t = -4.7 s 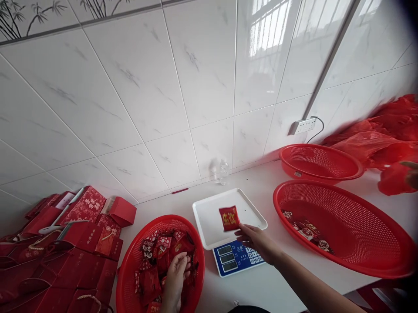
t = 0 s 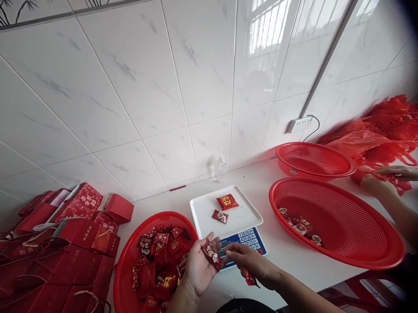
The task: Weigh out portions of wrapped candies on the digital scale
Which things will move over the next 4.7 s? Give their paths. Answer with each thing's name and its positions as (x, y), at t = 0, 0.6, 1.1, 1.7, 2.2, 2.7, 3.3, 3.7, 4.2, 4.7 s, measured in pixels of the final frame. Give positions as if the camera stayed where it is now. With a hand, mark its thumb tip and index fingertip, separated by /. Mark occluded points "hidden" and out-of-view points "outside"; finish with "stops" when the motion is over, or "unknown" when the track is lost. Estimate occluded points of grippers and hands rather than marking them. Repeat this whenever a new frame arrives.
bright red candy packet: (249, 276) (248, 284) (252, 275) (253, 235) (256, 264) (253, 273) (255, 273) (254, 275) (259, 275) hidden
dark maroon candy packet: (212, 255) (222, 256) (221, 255) (237, 219) stops
left hand: (207, 239)/(213, 232) (216, 237)/(226, 239) (229, 256)/(228, 255) (199, 252)/(198, 250) (182, 292)/(178, 271) (181, 275)/(181, 264) (170, 267)/(175, 255) (185, 273)/(185, 258) (177, 270)/(181, 258) (185, 280)/(182, 260)
right hand: (224, 250)/(226, 255) (224, 263)/(221, 262) (226, 250)/(231, 256) (239, 217)/(241, 221) (237, 239)/(235, 241) (232, 246)/(231, 251) (234, 249)/(233, 251) (234, 250)/(233, 253) (237, 248)/(236, 252) unknown

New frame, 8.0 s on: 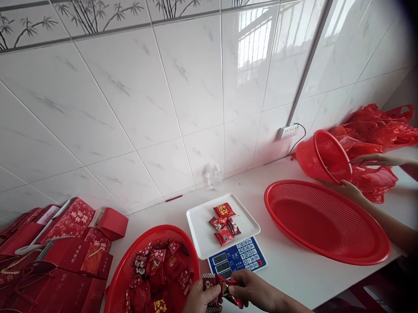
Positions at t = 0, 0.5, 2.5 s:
small red candy with gold picture: (223, 288) (206, 236) (206, 227)
left hand: (220, 282)/(219, 282) (205, 235)/(201, 237) (182, 296)/(180, 272)
right hand: (225, 286)/(234, 295) (234, 271)/(241, 278) (281, 212)/(279, 206)

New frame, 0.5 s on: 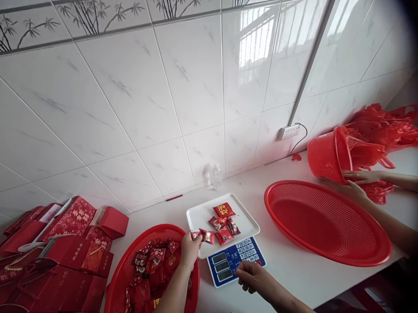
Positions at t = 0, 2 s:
small red candy with gold picture: (205, 236) (206, 227)
left hand: (204, 234)/(200, 237) (181, 295)/(180, 271)
right hand: (232, 271)/(239, 278) (281, 213)/(278, 206)

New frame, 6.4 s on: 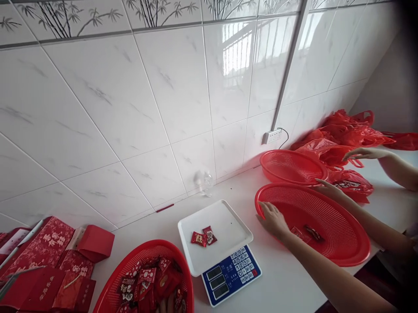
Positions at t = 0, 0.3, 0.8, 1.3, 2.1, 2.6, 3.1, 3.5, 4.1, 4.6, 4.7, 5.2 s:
small red candy with white pattern: (209, 236) (209, 235) (218, 231) (242, 234) (289, 239) stops
small red candy with gold picture: (199, 238) (199, 238) (199, 238) (199, 238) (200, 236) (273, 215) (282, 222) stops
large red packet with cartoon print: hidden hidden hidden hidden hidden hidden hidden hidden hidden (162, 292) (166, 290) (200, 290)
right hand: (257, 214)/(257, 203) (215, 244)/(208, 228) (219, 236)/(212, 230) (280, 222)/(275, 216) (204, 242)/(200, 232) (272, 218)/(275, 208) (219, 293)/(207, 277) outside outside outside/(182, 305) (190, 305)/(185, 287) (202, 292)/(208, 298)

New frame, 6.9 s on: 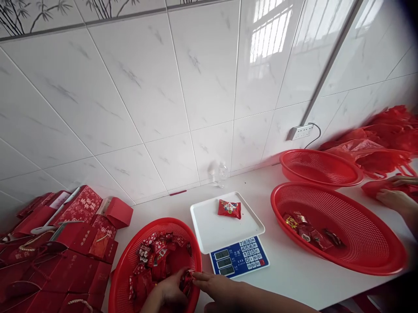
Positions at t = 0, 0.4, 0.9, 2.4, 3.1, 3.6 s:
handful of red and gold candies: (187, 279) (174, 261) (209, 252) (205, 276) (213, 289) (206, 266)
small red patterned candy: hidden hidden hidden (227, 239) (214, 221) (214, 221)
dark red candy with white print: hidden hidden hidden hidden (214, 267) (230, 250)
left hand: (189, 305)/(193, 272) (179, 272)/(177, 254) (220, 255)/(209, 235) (210, 271)/(208, 257) (221, 284)/(219, 274) (206, 257)/(209, 255)
right hand: outside/(189, 280) outside/(190, 285) (214, 250)/(213, 244) (231, 233)/(231, 236) (212, 254)/(210, 259) (233, 241)/(231, 247)

